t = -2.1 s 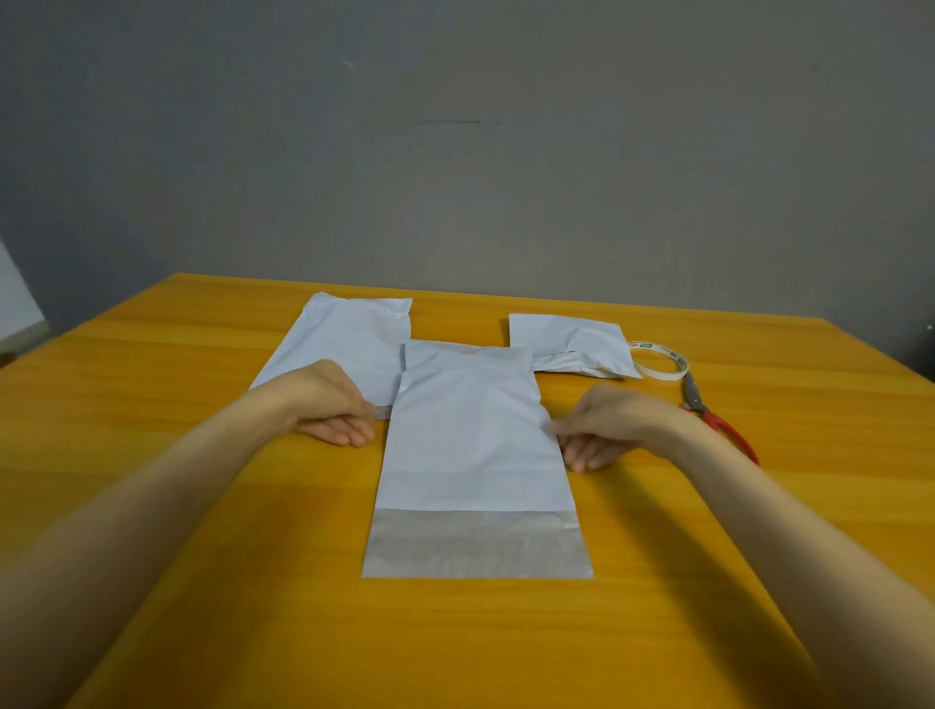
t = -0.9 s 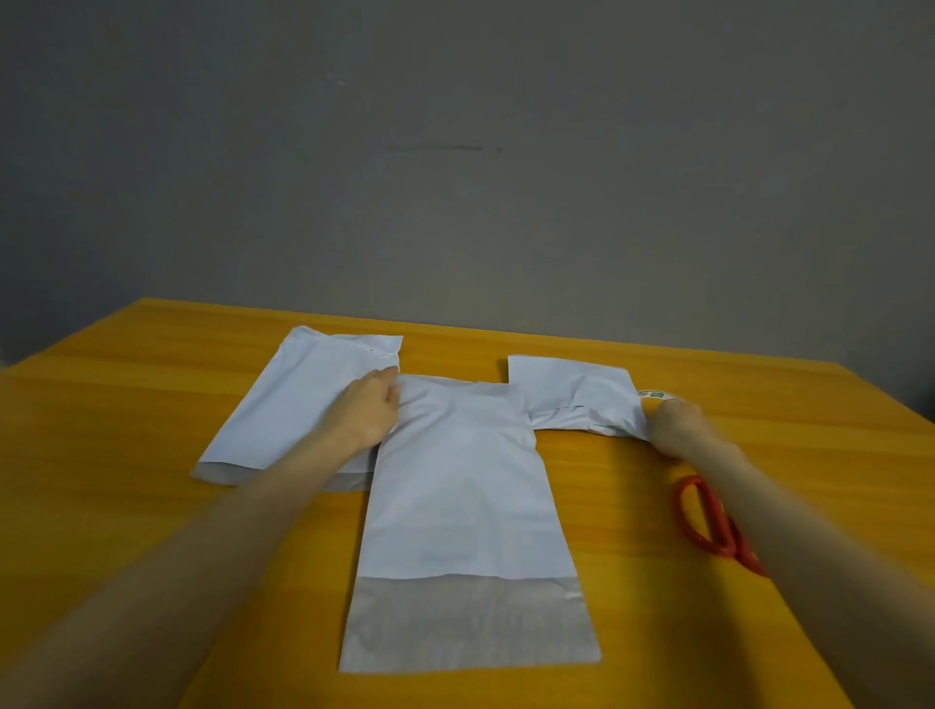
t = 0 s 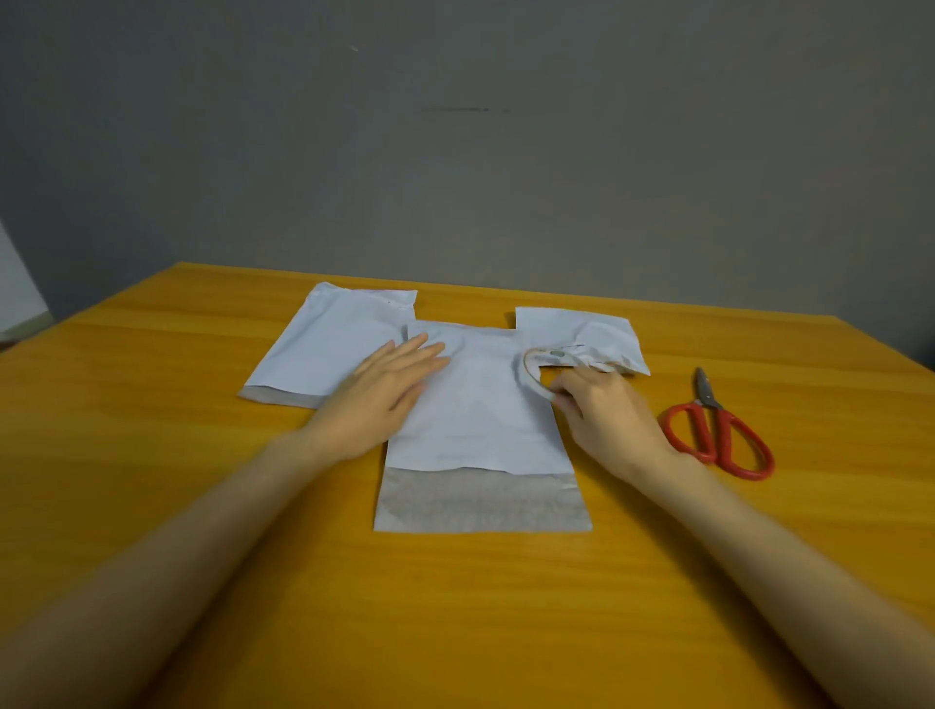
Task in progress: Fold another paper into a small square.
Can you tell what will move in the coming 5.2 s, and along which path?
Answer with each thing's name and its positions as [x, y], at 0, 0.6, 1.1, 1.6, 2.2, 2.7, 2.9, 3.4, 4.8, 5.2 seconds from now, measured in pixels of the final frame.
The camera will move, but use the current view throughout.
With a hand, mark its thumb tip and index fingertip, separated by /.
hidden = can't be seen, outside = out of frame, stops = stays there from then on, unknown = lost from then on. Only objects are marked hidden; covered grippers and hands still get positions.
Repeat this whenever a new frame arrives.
white plastic mailer with grey flap: [479, 424] [479, 424] [473, 418] [480, 418] [485, 403] [479, 393] [479, 394] [484, 396] [471, 428] [470, 402]
thin roll of white tape: [557, 376] [613, 394] stops
left hand: [425, 375]/[450, 347] [407, 427]/[447, 403] [427, 431]/[455, 392] [407, 411]/[427, 396] [414, 389]/[409, 402] [408, 372]/[406, 385] [410, 377]/[405, 389] [482, 339]/[492, 333] [451, 396]/[451, 360] [439, 374]/[438, 328]
right hand: [557, 387]/[551, 386] [574, 448]/[549, 423] [554, 465]/[531, 392] [550, 421]/[531, 423] [553, 380]/[561, 407] [535, 363]/[549, 392] [529, 367]/[543, 387] [521, 367]/[549, 355] [461, 450]/[429, 384] [495, 405]/[480, 347]

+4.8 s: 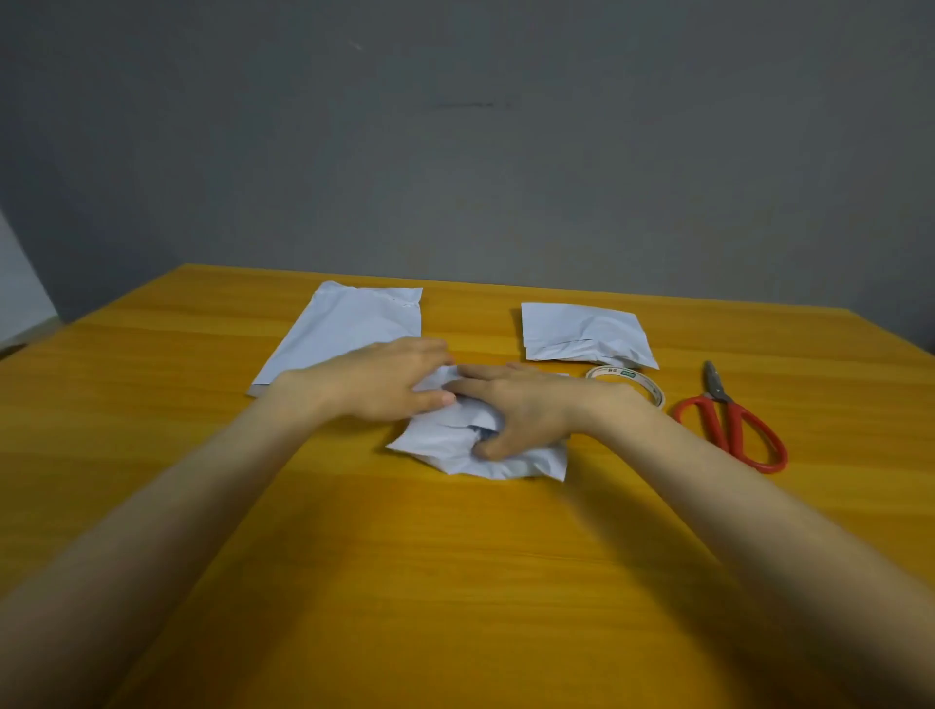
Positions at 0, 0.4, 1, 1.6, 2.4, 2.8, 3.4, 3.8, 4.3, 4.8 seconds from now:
white plastic mailer with grey flap: [479, 424] [478, 398] [494, 397] [494, 399] [496, 406] [495, 413] stops
left hand: [459, 392]/[458, 356] [447, 371]/[444, 324] [414, 398]/[406, 422] [431, 446]/[422, 451] [416, 379]/[446, 353] [427, 397]/[449, 375] [429, 360]/[414, 389] [426, 368]/[414, 369] [428, 357]/[420, 327] [468, 377]/[477, 351]
right hand: [469, 447]/[437, 381] [503, 401]/[488, 342] [545, 399]/[571, 368] [570, 444]/[563, 395] [581, 376]/[553, 364] [565, 397]/[548, 392] [566, 357]/[579, 389] [561, 369]/[572, 392] [560, 367]/[583, 384] [609, 360]/[620, 364]

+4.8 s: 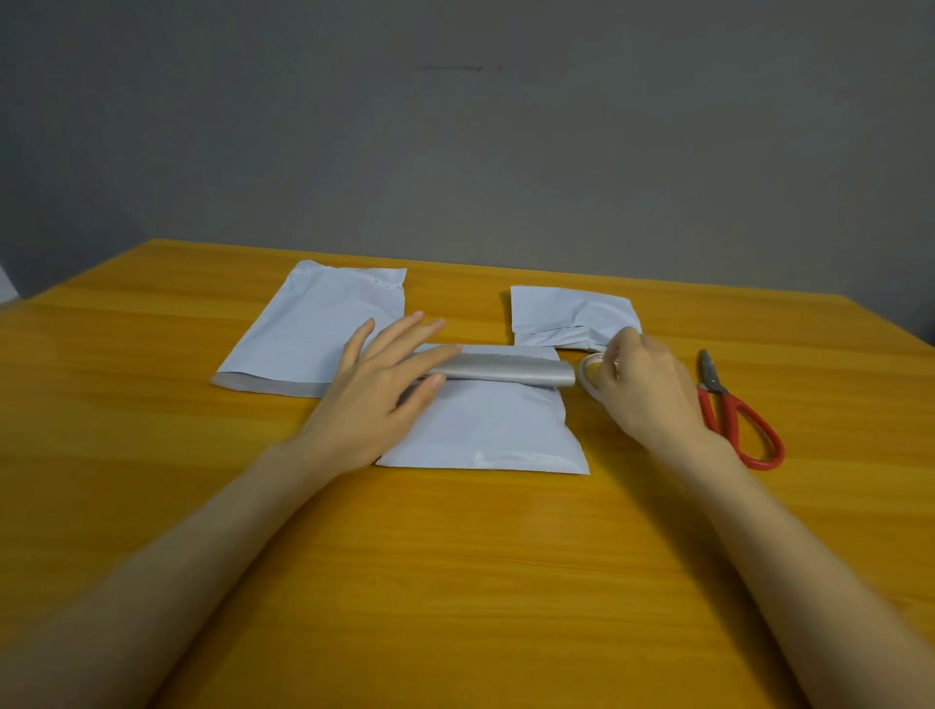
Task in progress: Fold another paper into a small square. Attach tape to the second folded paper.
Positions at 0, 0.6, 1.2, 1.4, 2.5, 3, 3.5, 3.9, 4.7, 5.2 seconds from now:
thin roll of white tape: [614, 377] [613, 289] [460, 237] [459, 254] [474, 261] [494, 270] [500, 260] [506, 257] [501, 252] [485, 268]
left hand: [449, 369]/[461, 339] [450, 315]/[466, 274] [473, 244]/[482, 243] [469, 264]/[484, 265] [462, 242]/[480, 251] [493, 333]/[498, 317] [502, 297]/[513, 293] [499, 311]/[509, 309] [493, 306]/[493, 299] [460, 274]/[476, 261]
right hand: [601, 349]/[613, 353] [606, 309]/[609, 322] [475, 267]/[471, 274] [466, 283]/[465, 314] [469, 305]/[474, 319] [500, 240]/[479, 266] [499, 265]/[503, 269] [507, 251]/[501, 258] [504, 235]/[501, 264] [512, 256]/[524, 290]

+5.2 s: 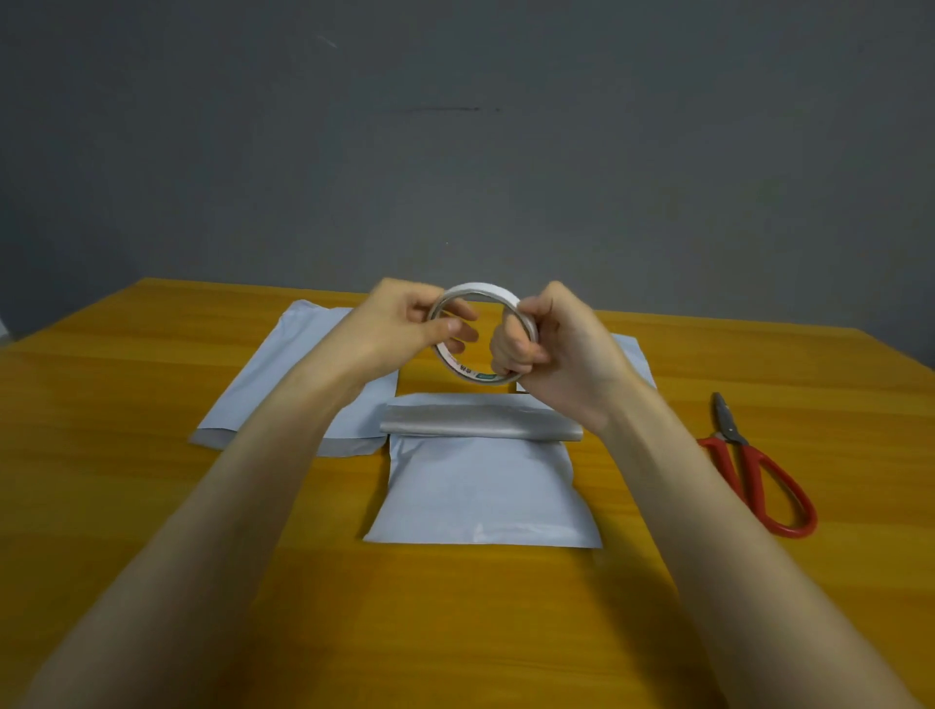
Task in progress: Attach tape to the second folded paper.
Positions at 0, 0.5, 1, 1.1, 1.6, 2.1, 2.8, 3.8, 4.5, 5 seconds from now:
thin roll of white tape: [482, 333] [502, 347] [485, 342] [481, 338] [489, 323] [508, 323] [516, 320] [475, 337] [509, 320] [536, 356]
left hand: [457, 324]/[474, 310] [486, 321]/[491, 328] [456, 303]/[484, 305] [461, 302]/[480, 302] [490, 282]/[480, 325] [480, 311]/[503, 327] [481, 321]/[507, 347] [467, 320]/[503, 336] [487, 282]/[493, 289] [472, 286]/[473, 298]
right hand: [512, 308]/[526, 348] [503, 316]/[521, 355] [512, 327]/[458, 331] [516, 335]/[457, 330] [525, 302]/[536, 342] [551, 297]/[559, 326] [560, 290]/[569, 316] [503, 321]/[507, 350] [502, 310]/[499, 340] [492, 313]/[484, 317]

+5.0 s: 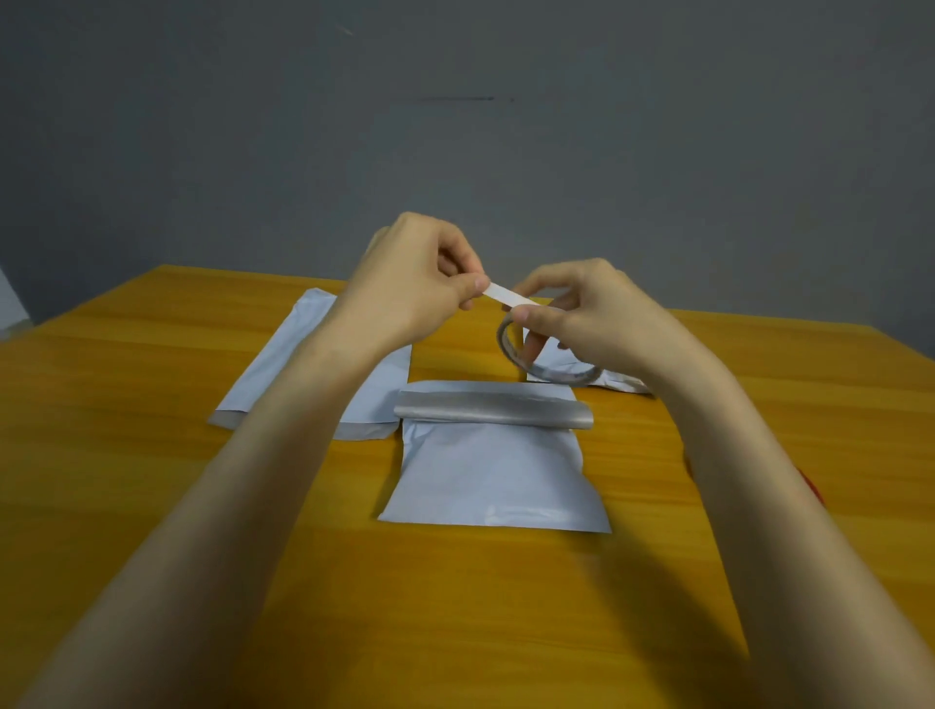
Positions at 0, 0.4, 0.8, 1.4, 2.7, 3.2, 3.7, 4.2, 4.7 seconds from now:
thin roll of white tape: [549, 344] [595, 360] [605, 362] [602, 370] [506, 411] [508, 411] [508, 412] [520, 413] [525, 417]
left hand: [488, 273]/[488, 284] [424, 330]/[403, 360] [418, 371]/[385, 400] [431, 354]/[426, 354] [417, 347]/[425, 340] [416, 348]/[426, 341] [430, 342]/[437, 341] [423, 337]/[429, 336] [426, 336]/[432, 337]
right hand: [506, 300]/[499, 305] [530, 305]/[529, 331] [537, 310]/[539, 332] [523, 321]/[536, 348] [430, 334]/[450, 362] [433, 338]/[451, 362] [432, 339]/[452, 363] [445, 343]/[445, 357] [445, 346]/[450, 362]

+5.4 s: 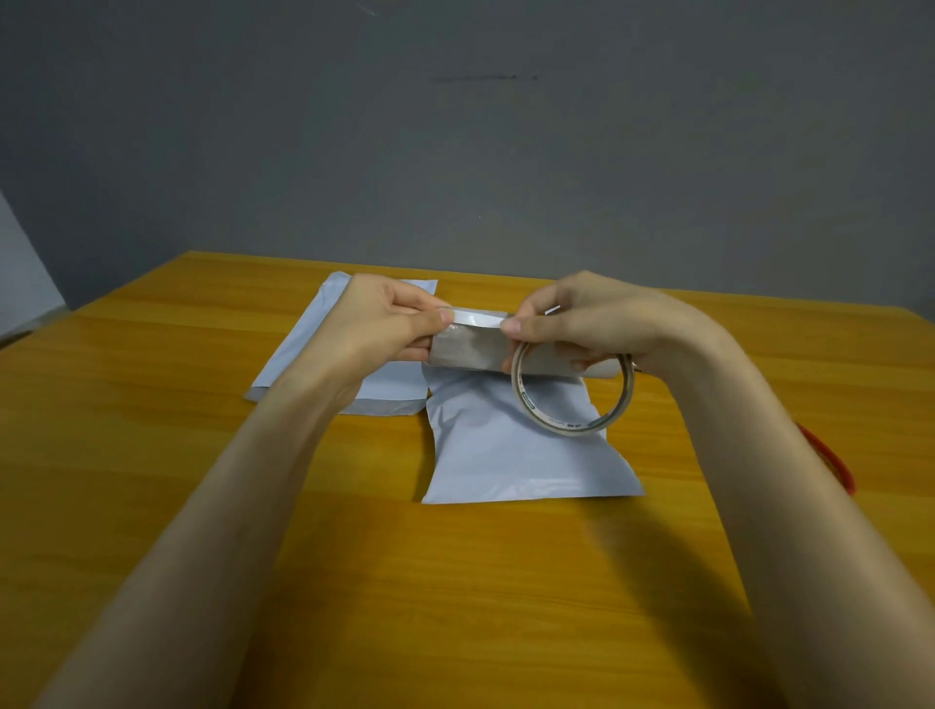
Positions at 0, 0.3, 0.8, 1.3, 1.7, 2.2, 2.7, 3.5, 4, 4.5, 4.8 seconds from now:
thin roll of white tape: [573, 382] [579, 377] [593, 374] [593, 376] [590, 377] [596, 381] [612, 369] [618, 379] [627, 366] [635, 366] [636, 367]
left hand: [451, 314]/[457, 312] [452, 313]/[456, 314] [452, 319]/[461, 320] [489, 325]/[486, 313] [493, 324]/[489, 312] [470, 310]/[468, 299] [465, 312]/[469, 303] [491, 333]/[484, 314] [481, 326]/[478, 311] [480, 335]/[485, 318] [527, 350]/[520, 344]
right hand: [490, 324]/[506, 354] [511, 316]/[508, 364] [513, 325]/[525, 362] [513, 324]/[526, 363] [510, 327]/[521, 367] [532, 352]/[522, 377] [541, 326]/[535, 358] [536, 365]/[547, 386] [555, 359]/[561, 344] [560, 350]/[560, 344] [559, 352]/[561, 342]

